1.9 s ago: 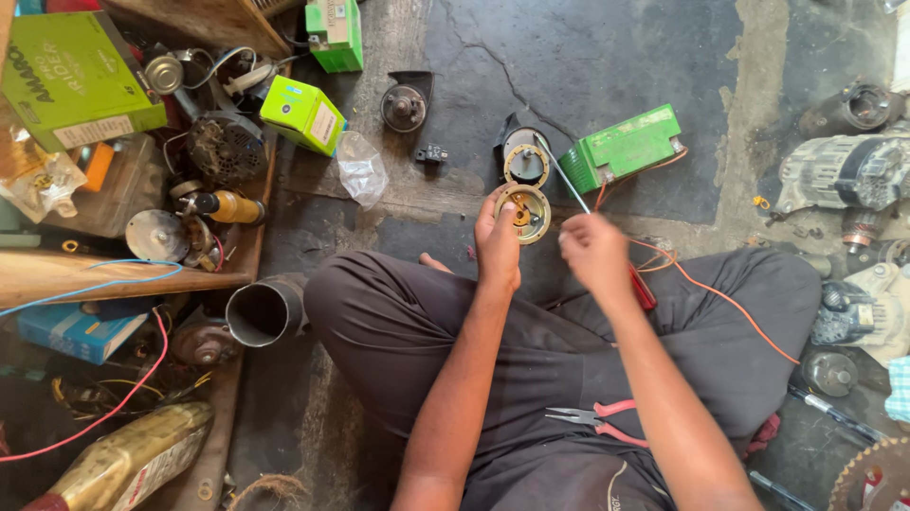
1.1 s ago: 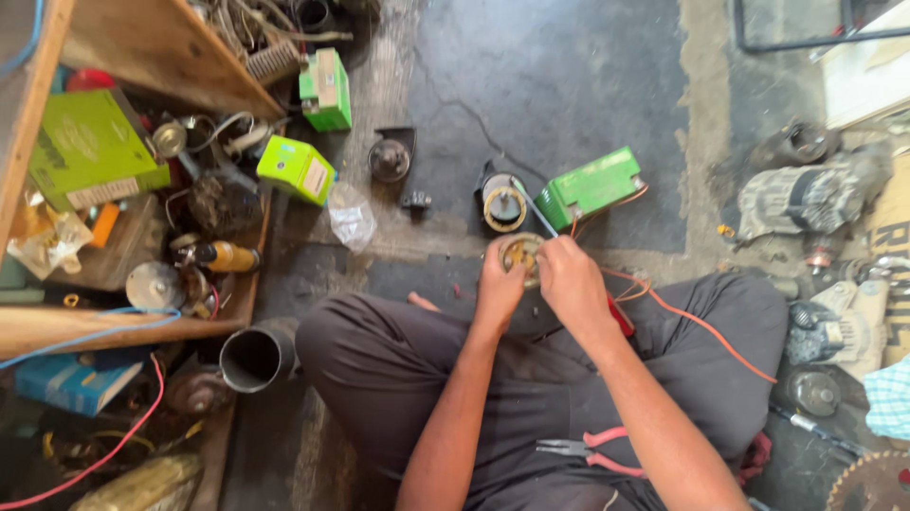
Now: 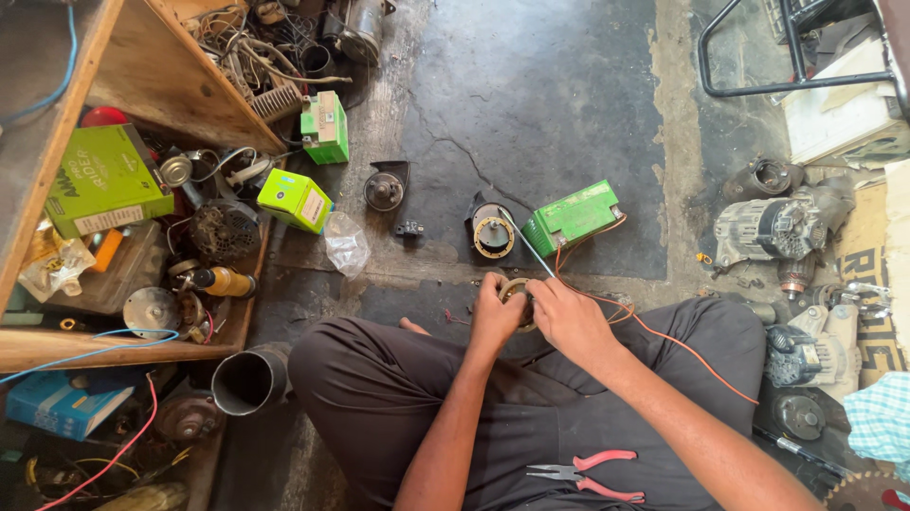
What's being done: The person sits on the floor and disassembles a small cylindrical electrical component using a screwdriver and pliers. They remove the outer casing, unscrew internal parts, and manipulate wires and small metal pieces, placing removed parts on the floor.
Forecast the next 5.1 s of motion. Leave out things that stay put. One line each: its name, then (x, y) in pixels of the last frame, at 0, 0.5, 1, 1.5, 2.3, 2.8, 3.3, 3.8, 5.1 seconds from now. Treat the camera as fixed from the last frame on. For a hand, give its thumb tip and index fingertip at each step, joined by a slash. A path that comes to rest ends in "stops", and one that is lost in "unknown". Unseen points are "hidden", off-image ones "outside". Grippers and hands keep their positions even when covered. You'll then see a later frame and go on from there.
round brass horn housing: (519, 302) (531, 306) (518, 296) (527, 298) (538, 306) stops
pink-handled pliers: (579, 474) (579, 474) (574, 471) (630, 403) (590, 303) stops
left hand: (519, 291)/(506, 287) (529, 301)/(524, 280) (520, 299)/(518, 272) (531, 303)/(526, 276) (544, 312)/(533, 284) stops
right hand: (539, 307)/(533, 289) (547, 316)/(549, 305) (590, 449)/(593, 437) (647, 429)/(638, 416) (606, 308)/(610, 302) (599, 325)/(599, 312) (614, 322)/(611, 304) (605, 325)/(608, 309) (614, 324)/(611, 311)

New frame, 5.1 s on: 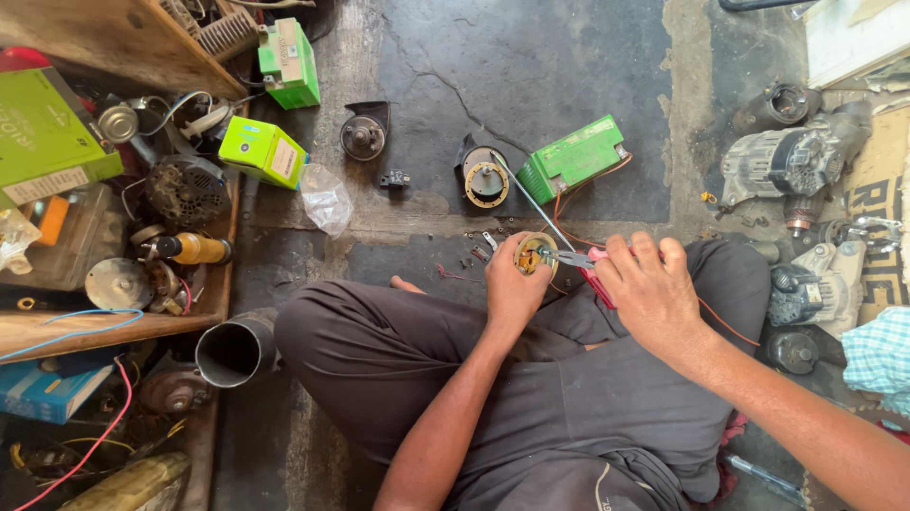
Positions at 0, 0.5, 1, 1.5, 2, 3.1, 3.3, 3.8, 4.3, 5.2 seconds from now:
round brass horn housing: (535, 255) (534, 255) (535, 255) (536, 256) (540, 262) (533, 268) (538, 269) (536, 270) (536, 271) (505, 255)
pink-handled pliers: (590, 260) (592, 260) (592, 260) (593, 261) (590, 267) (598, 289) (593, 290) (593, 292) (590, 300) (614, 299)
left hand: (541, 262)/(532, 237) (541, 261)/(530, 237) (541, 262)/(531, 236) (543, 263)/(532, 237) (546, 268)/(537, 242) (542, 260)/(539, 255) (548, 262)/(544, 259) (544, 261)/(541, 257) (544, 261)/(542, 257) (506, 245)/(504, 236)
right hand: (612, 274)/(609, 261) (609, 274)/(607, 259) (618, 274)/(610, 263) (617, 275)/(608, 263) (605, 275)/(610, 265) (630, 320)/(605, 299) (622, 316)/(600, 300) (622, 323)/(600, 306) (610, 322)/(600, 309) (630, 321)/(629, 307)

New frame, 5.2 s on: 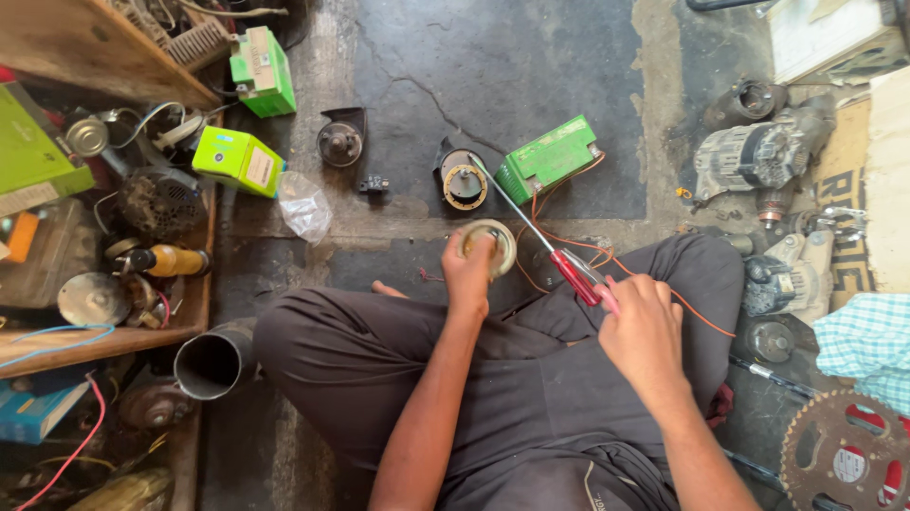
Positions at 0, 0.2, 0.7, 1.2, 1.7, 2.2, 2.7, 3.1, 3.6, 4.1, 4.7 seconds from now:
round brass horn housing: (488, 247) (443, 224) (398, 213) stops
pink-handled pliers: (597, 287) (558, 304) (473, 276) (460, 272) (478, 282) stops
red-handled screwdriver: (542, 238) (542, 238) (542, 238) (542, 238) (542, 238) (532, 226) (526, 230) (546, 223) (637, 181) (612, 192) (612, 192)
green battery with orange wires: (547, 159) (547, 159) (547, 159) (547, 159) (547, 159) (547, 159) (547, 159) (547, 159) (547, 159) (525, 161) (507, 189)
tan gasket ring: (465, 186) (465, 186) (465, 186) (465, 186) (465, 186) (465, 186) (435, 218) (437, 218) (433, 216) (430, 211) hidden
left hand: (486, 237)/(484, 228) (432, 218)/(434, 207) (393, 202)/(394, 190) (391, 199)/(384, 186) (399, 187)/(375, 172) (457, 251)/(461, 246) (451, 246)/(452, 245) (452, 258)/(454, 248) (451, 257)/(455, 251) (445, 245)/(448, 238) (460, 224)/(456, 218)
right hand: (608, 307)/(608, 295) (569, 321)/(568, 308) (485, 295)/(477, 275) (458, 246)/(466, 238) (481, 245)/(477, 233) (561, 253)/(563, 231) (561, 250)/(559, 233) (597, 233)/(586, 221) (664, 201)/(670, 186) (502, 149)/(561, 117) (493, 207)/(516, 146)

